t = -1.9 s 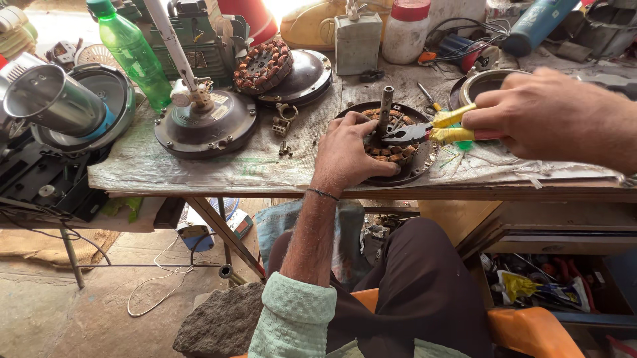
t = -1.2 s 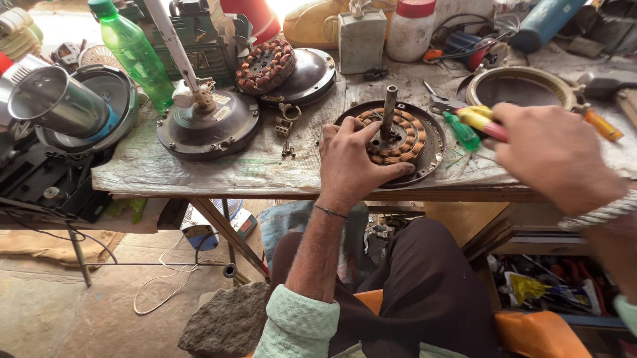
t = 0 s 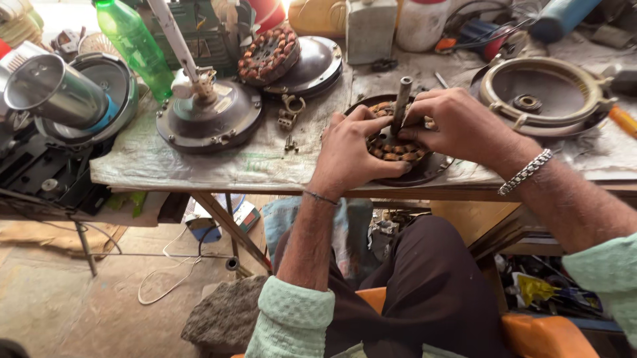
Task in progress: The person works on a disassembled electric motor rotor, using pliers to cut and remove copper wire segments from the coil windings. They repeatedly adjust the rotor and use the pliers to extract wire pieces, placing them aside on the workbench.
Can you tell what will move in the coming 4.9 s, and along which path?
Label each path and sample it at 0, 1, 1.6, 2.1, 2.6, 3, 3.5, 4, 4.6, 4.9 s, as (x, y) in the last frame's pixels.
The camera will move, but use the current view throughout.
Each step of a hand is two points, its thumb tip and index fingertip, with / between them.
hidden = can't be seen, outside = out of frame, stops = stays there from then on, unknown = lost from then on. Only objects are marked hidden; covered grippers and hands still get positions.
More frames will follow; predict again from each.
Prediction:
copper-wound motor rotor with upright shaft: (395, 137) (399, 137) (398, 136) (403, 134) (401, 140) (404, 138) (405, 145) (407, 139) stops
left hand: (402, 171)/(394, 120) (385, 173)/(391, 113) (371, 157)/(378, 113) (417, 169)/(394, 138) (407, 173)/(392, 141) (400, 135)/(389, 135) (393, 138)/(386, 136) (392, 138)/(391, 137) (394, 146)/(393, 132) (398, 155)/(401, 149)
right hand: (411, 136)/(406, 123) (420, 125)/(400, 119) (434, 125)/(417, 125) (435, 138)/(418, 132) (433, 145)/(418, 137) (436, 145)/(422, 137) (437, 145)/(426, 137) (439, 147)/(427, 138) (448, 133)/(433, 125) (449, 130)/(442, 119)

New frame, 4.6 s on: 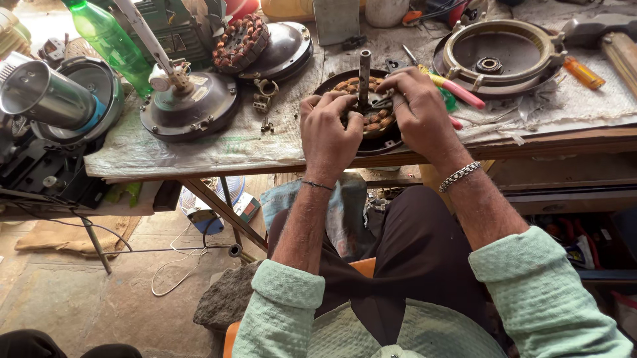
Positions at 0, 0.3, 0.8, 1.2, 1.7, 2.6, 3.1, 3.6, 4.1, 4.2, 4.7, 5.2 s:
pliers with yellow and red handles: (442, 85) (442, 85) (442, 85) (442, 85) (427, 82) (456, 65) (428, 101) (415, 95) (395, 90) (392, 89) (403, 78) (414, 73)
copper-wound motor rotor with upright shaft: (364, 108) (364, 107) (360, 107) (355, 106) stops
left hand: (352, 113)/(351, 101) (354, 120)/(357, 114) (353, 128)/(348, 99) (358, 126)/(347, 103) (368, 130)/(346, 105) (367, 134)/(351, 112) (367, 132)/(340, 97) (366, 132)/(336, 96) (365, 131)/(339, 98) (363, 130)/(339, 97) (366, 131)/(335, 92) (363, 131)/(335, 91)
right hand: (396, 95)/(383, 90) (396, 92)/(389, 83) (365, 108)/(381, 71) (364, 101)/(376, 60) (425, 99)/(431, 78) (456, 88)/(462, 84) (477, 125)/(458, 111) (457, 114)/(431, 102) (428, 81)/(434, 70) (430, 88)/(437, 79) (420, 133)/(422, 128) (421, 131)/(418, 129)

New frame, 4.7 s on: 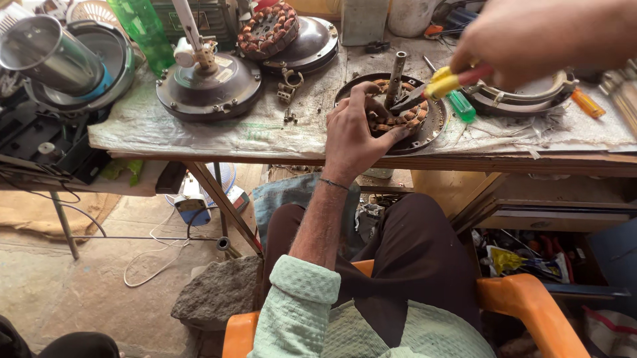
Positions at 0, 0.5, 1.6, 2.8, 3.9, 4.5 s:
pliers with yellow and red handles: (440, 85) (451, 81) (450, 89) (449, 90) (447, 92) (456, 97)
left hand: (401, 132)/(376, 90) (397, 131)/(375, 88) (390, 130)/(374, 95) stops
right hand: (462, 138)/(461, 134) (462, 136)/(455, 135) (508, 86)/(483, 88) (510, 91)/(479, 85) (483, 106)/(475, 102) (511, 102)/(496, 98)

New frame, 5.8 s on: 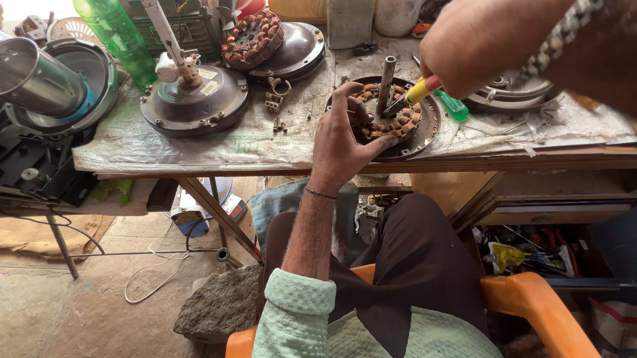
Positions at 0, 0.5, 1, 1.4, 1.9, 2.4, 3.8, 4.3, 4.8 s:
pliers with yellow and red handles: (418, 92) (421, 92) (446, 96) (448, 91) (466, 99) (480, 95) stops
left hand: (395, 140)/(360, 86) (384, 139)/(360, 87) (390, 140)/(362, 88) (389, 141)/(364, 93) (399, 140)/(368, 90) (398, 140)/(369, 91) (384, 140)/(369, 90) (371, 137)/(367, 91) (372, 135)/(368, 93)
right hand: (486, 112)/(469, 112) (499, 117)/(475, 117) (503, 82)/(485, 78) (502, 84)/(480, 78) (471, 120)/(485, 106) (388, 116)/(401, 100) (415, 86)/(417, 76) (420, 97)/(411, 92) (389, 117)/(398, 106)

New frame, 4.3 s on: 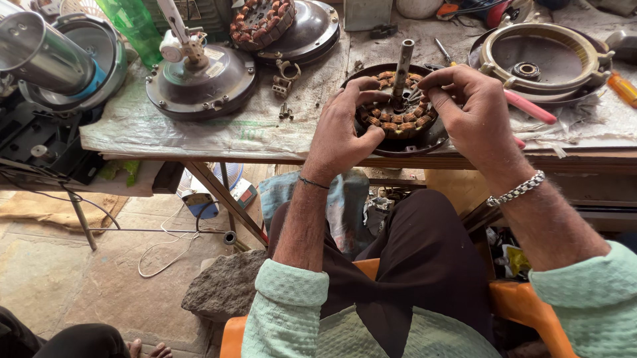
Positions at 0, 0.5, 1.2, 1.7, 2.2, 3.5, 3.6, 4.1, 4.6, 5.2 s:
right hand: (432, 90)/(423, 84) (397, 110)/(408, 98) (411, 113)/(408, 103) (391, 108)/(411, 102) (405, 108)/(404, 107) (404, 111)/(402, 102) (402, 111)/(404, 100) (410, 107)/(404, 99) (415, 94)/(421, 84) (410, 108)/(410, 108)

